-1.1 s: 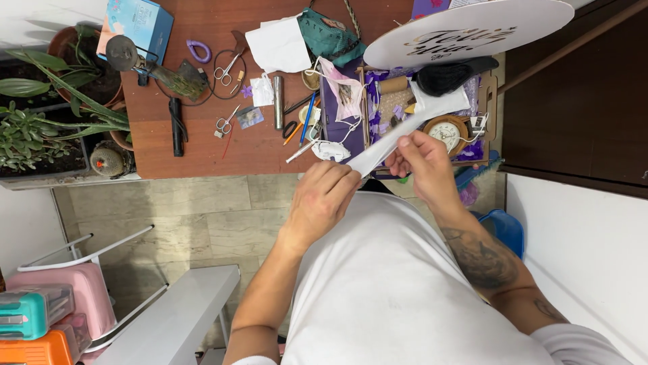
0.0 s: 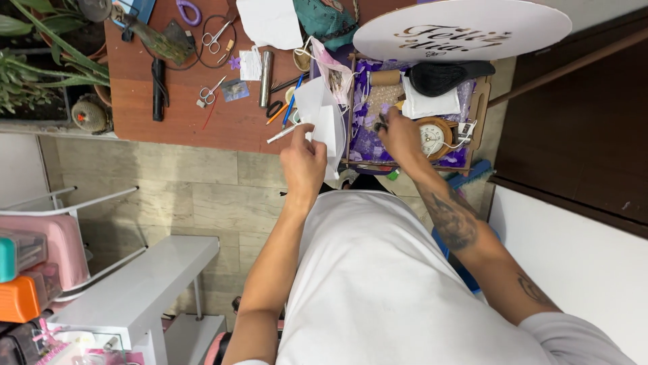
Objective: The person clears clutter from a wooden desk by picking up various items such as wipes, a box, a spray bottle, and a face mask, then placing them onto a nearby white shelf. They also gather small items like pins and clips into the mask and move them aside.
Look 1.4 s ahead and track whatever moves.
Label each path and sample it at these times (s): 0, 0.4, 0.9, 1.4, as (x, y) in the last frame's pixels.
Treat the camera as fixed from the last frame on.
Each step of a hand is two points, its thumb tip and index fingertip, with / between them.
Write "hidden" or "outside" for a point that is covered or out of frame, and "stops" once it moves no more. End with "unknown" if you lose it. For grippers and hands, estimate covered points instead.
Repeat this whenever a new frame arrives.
bunch of keys: (383, 122) (340, 120) (321, 121) (321, 121)
right hand: (379, 138)/(386, 129) (346, 129)/(354, 115) (349, 123)/(343, 118) (420, 104)/(429, 72)

